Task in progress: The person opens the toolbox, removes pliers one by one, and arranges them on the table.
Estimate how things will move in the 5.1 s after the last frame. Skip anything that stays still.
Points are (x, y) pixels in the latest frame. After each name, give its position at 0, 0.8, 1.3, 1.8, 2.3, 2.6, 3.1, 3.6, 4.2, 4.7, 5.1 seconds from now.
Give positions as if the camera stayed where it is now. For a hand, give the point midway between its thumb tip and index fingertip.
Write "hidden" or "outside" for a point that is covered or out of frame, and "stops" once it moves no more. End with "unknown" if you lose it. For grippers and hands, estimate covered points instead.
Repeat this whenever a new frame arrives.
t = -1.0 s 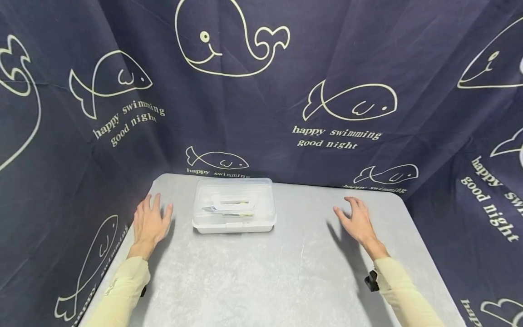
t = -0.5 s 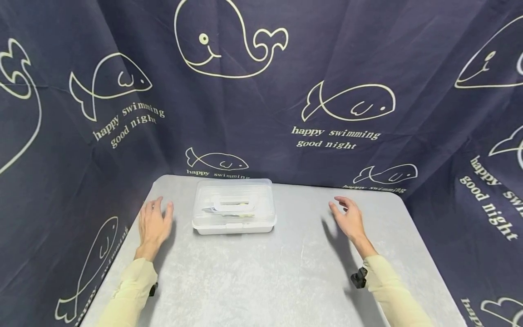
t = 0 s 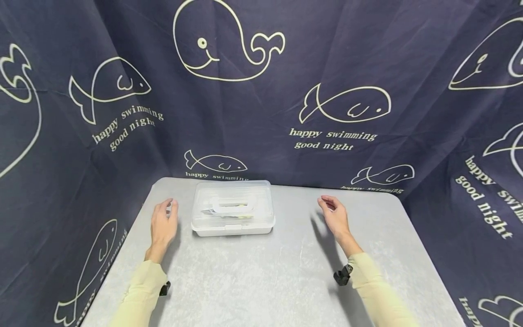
white plastic toolbox with clear lid: (233, 208) (233, 208) (233, 208) (233, 208) (234, 208) (234, 208) (239, 210) (249, 214) (256, 218) (262, 223) (267, 228)
yellow and black needle-nose pliers: (225, 213) (225, 213) (225, 213) (225, 213) (225, 213) (226, 213) (232, 214) (242, 217) (249, 221) (256, 227) (260, 232)
left hand: (176, 200) (186, 199) (191, 198) (194, 199) (197, 199) (198, 199) (203, 200) (214, 202) (219, 205) (225, 210) (229, 214)
right hand: (326, 198) (304, 197) (290, 198) (277, 199) (276, 198) (276, 199) (282, 201) (292, 204) (299, 209) (307, 215) (313, 221)

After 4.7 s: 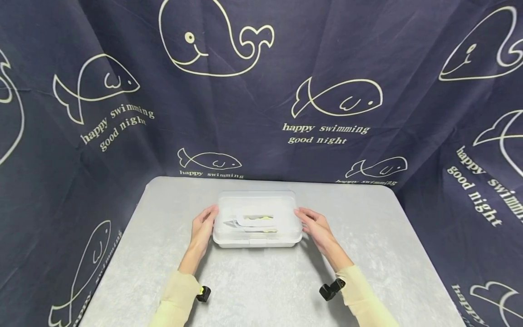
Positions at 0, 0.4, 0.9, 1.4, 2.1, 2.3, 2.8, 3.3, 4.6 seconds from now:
white plastic toolbox with clear lid: (257, 220) (262, 225) (270, 229) (276, 233) stops
yellow and black needle-nose pliers: (251, 223) (256, 228) (263, 233) (270, 237) stops
left hand: (220, 208) (224, 212) (232, 215) (238, 218) stops
right hand: (302, 210) (308, 216) (317, 221) (325, 226) (326, 231) (329, 236) (329, 256) (310, 263) (284, 264)

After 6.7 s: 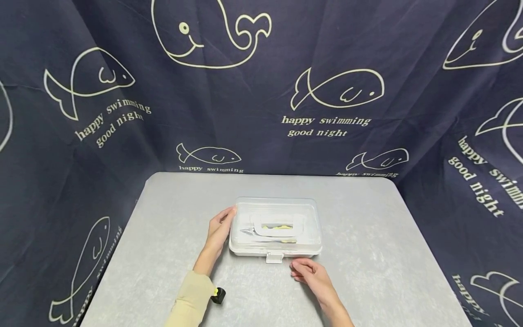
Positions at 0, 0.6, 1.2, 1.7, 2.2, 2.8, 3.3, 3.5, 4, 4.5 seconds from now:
white plastic toolbox with clear lid: (275, 228) (276, 228) (275, 226) (276, 225) (276, 224) (276, 222) (277, 219) stops
right hand: (298, 264) (325, 243) (329, 235) (329, 232) (329, 224) (329, 208) (329, 189) (328, 181) (326, 174) (321, 179)

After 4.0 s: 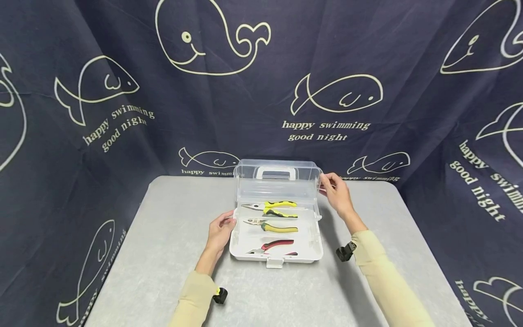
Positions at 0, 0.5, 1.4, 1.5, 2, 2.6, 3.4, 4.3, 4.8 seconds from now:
yellow and black needle-nose pliers: (270, 209) (270, 209) (270, 209) (270, 209) (270, 209) (270, 209) (270, 209) (269, 180) (269, 180)
right hand: (326, 178) (322, 183) (316, 189) (316, 190) (318, 189) (312, 174) (280, 178) (273, 185) (273, 188)

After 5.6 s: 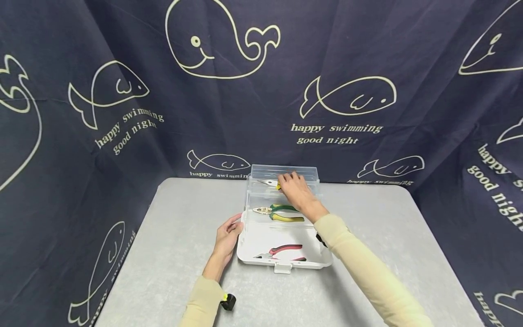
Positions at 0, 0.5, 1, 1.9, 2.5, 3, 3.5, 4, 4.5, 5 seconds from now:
yellow and black needle-nose pliers: (279, 185) (282, 186) (290, 185) (315, 172) (342, 182) (348, 204) (349, 228) (348, 238) (350, 241) (350, 242)
right hand: (284, 187) (289, 185) (298, 183) (321, 172) (346, 182) (352, 203) (355, 227) (354, 237) (359, 240) (357, 224)

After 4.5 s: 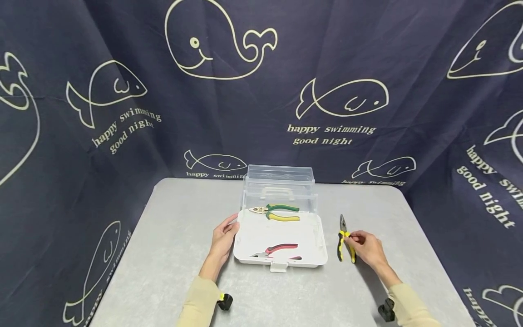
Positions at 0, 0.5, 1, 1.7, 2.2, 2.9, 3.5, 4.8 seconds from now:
green and yellow combination pliers: (274, 212) (274, 212) (274, 212) (274, 212) (274, 212) (273, 211) (274, 211) (282, 200)
right hand: (354, 238) (351, 223) (339, 208) (311, 204) (295, 206) (279, 210) (275, 211) (282, 203)

